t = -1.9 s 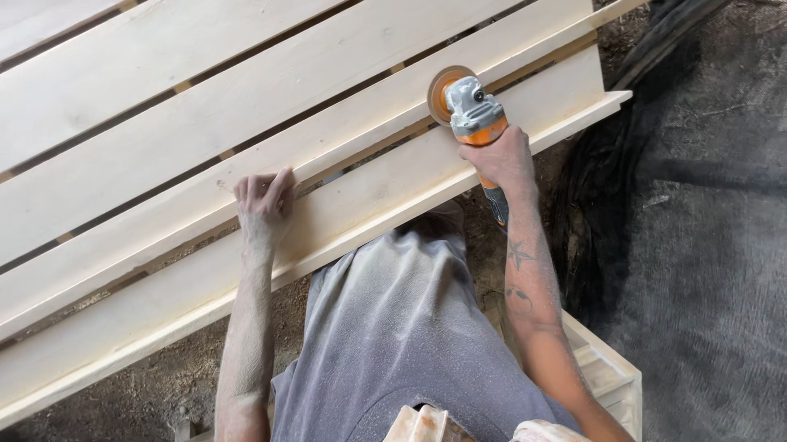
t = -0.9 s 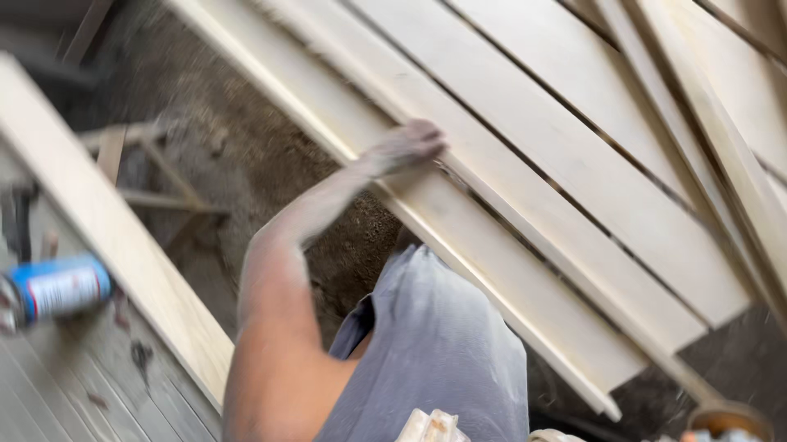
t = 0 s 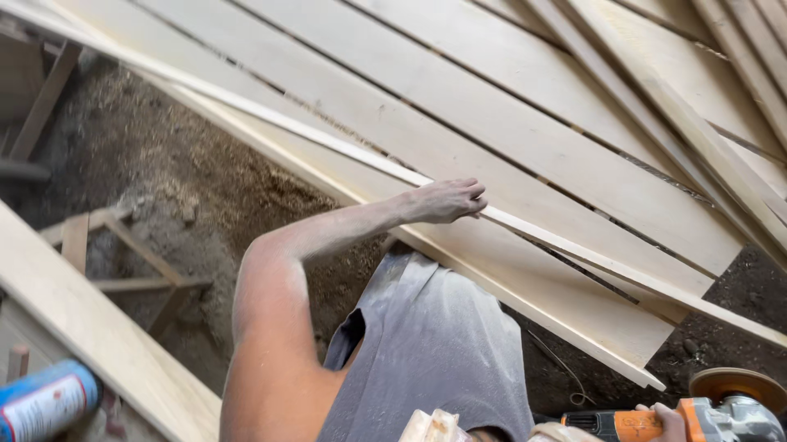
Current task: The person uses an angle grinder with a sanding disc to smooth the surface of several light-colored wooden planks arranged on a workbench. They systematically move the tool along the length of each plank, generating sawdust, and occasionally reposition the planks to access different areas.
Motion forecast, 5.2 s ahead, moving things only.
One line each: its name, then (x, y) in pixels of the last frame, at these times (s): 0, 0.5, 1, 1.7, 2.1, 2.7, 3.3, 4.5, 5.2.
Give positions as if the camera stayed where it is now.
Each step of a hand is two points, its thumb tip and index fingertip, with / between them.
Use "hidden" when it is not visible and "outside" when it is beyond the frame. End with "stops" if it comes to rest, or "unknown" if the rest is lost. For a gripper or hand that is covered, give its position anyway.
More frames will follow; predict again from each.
orange and grey angle grinder: (695, 417) (682, 422) (681, 360) (752, 426) outside outside (772, 432) outside outside
long thin wooden strip: (412, 179) (494, 176) (518, 185) (591, 242) (607, 250) (614, 253) (627, 264) (633, 270) (633, 270)
left hand: (476, 219)/(473, 208) (451, 153)/(465, 151) (504, 186)/(519, 164) (611, 276)/(631, 262) (617, 277)/(638, 264) (618, 278)/(643, 265) (621, 277)/(648, 266) stops
right hand: (635, 338)/(654, 336) (657, 398)/(677, 401) (653, 358)/(662, 365) (728, 417)/(739, 431) (753, 433)/outside (756, 438)/outside (751, 428)/(762, 440) outside outside

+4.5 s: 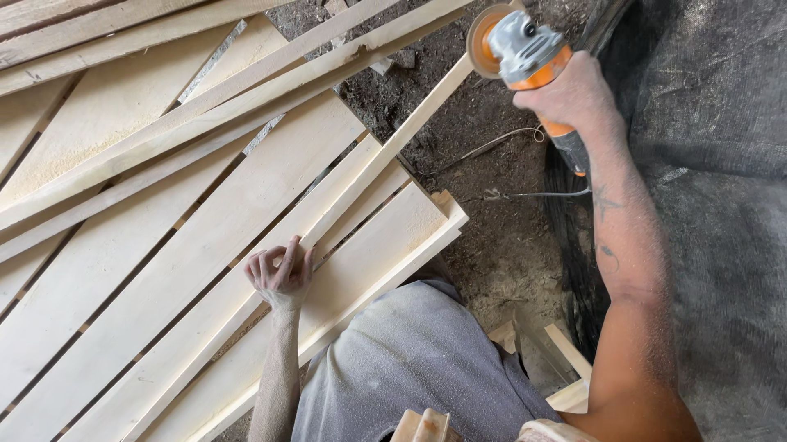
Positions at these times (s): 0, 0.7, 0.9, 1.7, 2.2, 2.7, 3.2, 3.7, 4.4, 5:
orange and grey angle grinder: (539, 71) (526, 86) (556, 66) (466, 139) (495, 137) (433, 234) (417, 258) (404, 211) (529, 100) (436, 163)
long thin wooden strip: (301, 246) (300, 248) (294, 257) (277, 277) (267, 294) (242, 311) (241, 314) (262, 303) (285, 278) (282, 275)
left hand: (310, 248)/(294, 237) (311, 248)/(296, 237) (313, 250)/(297, 239) (308, 252)/(294, 242) (307, 253)/(293, 243) (296, 255)/(290, 245) (295, 256)/(287, 242) (306, 267)/(297, 251) stops
right hand: (520, 103)/(542, 78) (510, 121)/(529, 95) (532, 101)/(550, 73) (455, 172)/(472, 146) (474, 162)/(484, 138) (421, 257)/(433, 238) (402, 281)/(416, 263) (397, 239)/(416, 222) (514, 130)/(531, 104) (440, 193)/(453, 165)

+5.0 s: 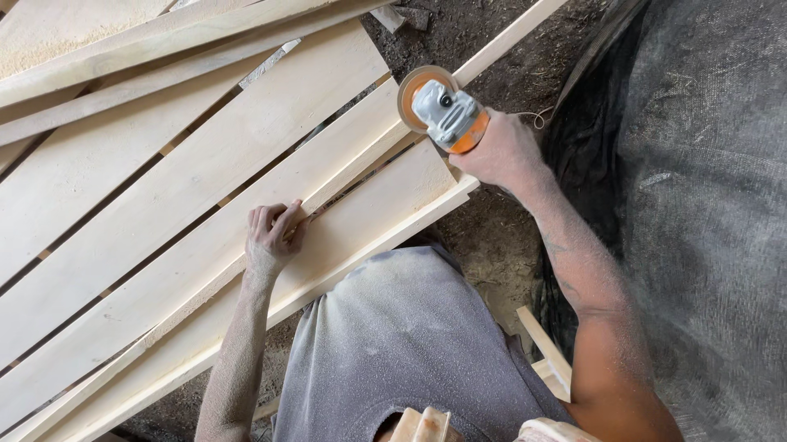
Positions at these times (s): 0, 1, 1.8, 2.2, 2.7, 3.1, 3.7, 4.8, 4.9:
orange and grey angle grinder: (457, 125) (498, 100) (577, 43) (587, 37) (590, 29) (585, 28) (555, 49) (554, 60) (553, 62)
long thin wooden strip: (283, 223) (294, 214) (302, 203) (304, 201) (306, 203) (304, 203) (308, 202) (282, 229) (280, 229)
right hand: (458, 156)/(475, 130) (491, 131)/(510, 108) (557, 81)/(581, 61) (562, 77)/(587, 55) (565, 69)/(590, 47) (561, 69)/(587, 46) (537, 89)/(560, 64) (529, 94)/(555, 69) (526, 96)/(552, 70)

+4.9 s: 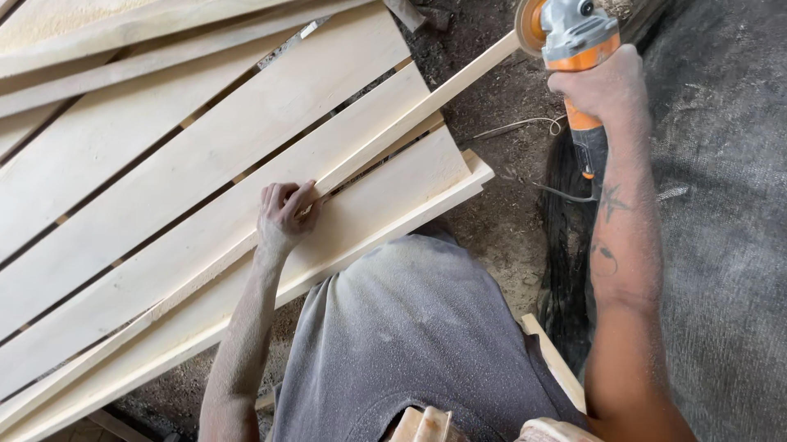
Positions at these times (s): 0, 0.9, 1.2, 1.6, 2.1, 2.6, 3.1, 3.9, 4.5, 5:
orange and grey angle grinder: (580, 56) (531, 89) (465, 125) (371, 187) (468, 134) (377, 166) (314, 215) (341, 218) (261, 276) (328, 247)
left hand: (317, 200)/(312, 181) (288, 193)/(289, 196) (337, 195)/(329, 189) (429, 233)/(430, 212) (528, 167)/(518, 160) (421, 206)/(423, 194) (350, 259)/(356, 246) (379, 257)/(383, 246) (278, 319)/(286, 304) (358, 292)/(367, 277)
right hand: (551, 89)/(578, 66) (508, 120)/(531, 95) (453, 161)/(477, 134) (414, 174)/(432, 153) (465, 136)/(487, 115) (431, 164)/(451, 146) (393, 185)/(411, 164) (357, 211)/(375, 190) (303, 284)/(306, 262) (349, 253)/(361, 233)

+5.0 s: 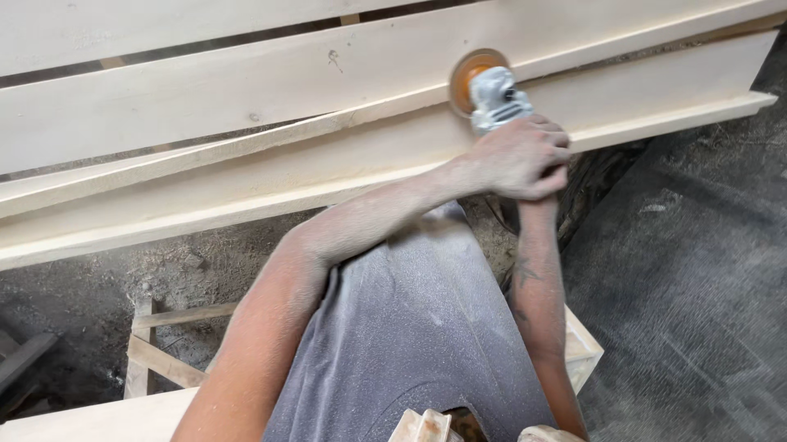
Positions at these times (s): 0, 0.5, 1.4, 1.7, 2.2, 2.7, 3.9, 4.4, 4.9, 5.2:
orange and grey angle grinder: (502, 117) (651, 83) (385, 128) (513, 94) (736, 48) (732, 131) (487, 54) (492, 29) (507, 10) outside
long thin wooden strip: (357, 117) (357, 117) (357, 117) (357, 117) (357, 117) (486, 66) (387, 70) stops
left hand: (563, 172)/(551, 164) (718, 120)/(700, 118) (455, 174)/(449, 165) (584, 149)/(567, 141) outside (406, 97)/(413, 73) (581, 104)/(555, 96) (583, 80)/(563, 83) (590, 66)/(568, 65) (600, 61)/(586, 62)
right hand: (515, 135)/(535, 118) (671, 67)/(694, 54) (409, 165)/(416, 148) (521, 123)/(531, 109) (709, 74)/(717, 68) (704, 137)/(742, 115) (488, 102)/(501, 62) (482, 76)/(491, 57) (476, 56)/(490, 40) (466, 39)/(469, 31)

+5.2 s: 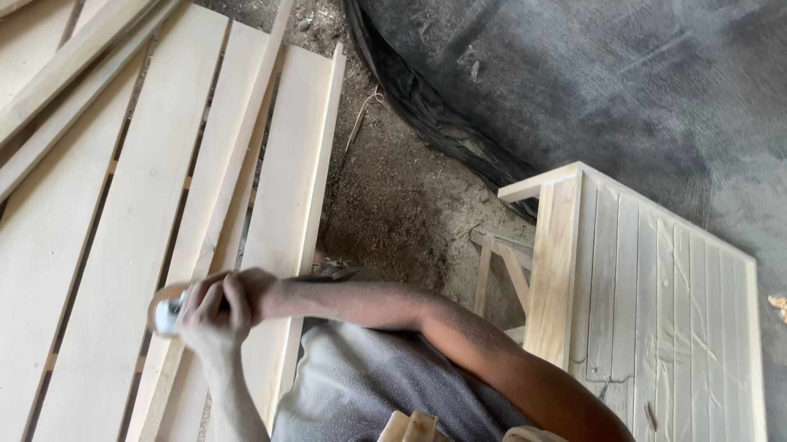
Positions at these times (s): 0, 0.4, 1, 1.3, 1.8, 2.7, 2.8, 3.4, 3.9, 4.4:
orange and grey angle grinder: (184, 307) (182, 301) (263, 279) (230, 364) (270, 246) (263, 278) (260, 290) (266, 303) (312, 145) (284, 186)
long thin wooden strip: (215, 227) (215, 227) (215, 227) (215, 227) (215, 227) (215, 227) (215, 227) (215, 227) (162, 394) (158, 392)
left hand: (226, 279)/(231, 278) (225, 272)/(229, 274) (290, 258)/(294, 268) (251, 334)/(256, 333) (305, 215)/(308, 221) (275, 248)/(284, 254) (272, 259)/(282, 265) (219, 365)/(216, 357) outside (233, 381)/(209, 398)
right hand: (224, 317)/(225, 303) (229, 310)/(226, 293) (296, 283)/(282, 269) (274, 340)/(273, 328) (307, 259)/(289, 239) (301, 275)/(269, 258) (300, 283)/(272, 267) (283, 317)/(274, 294) (321, 165)/(309, 147) (296, 207)/(288, 186)

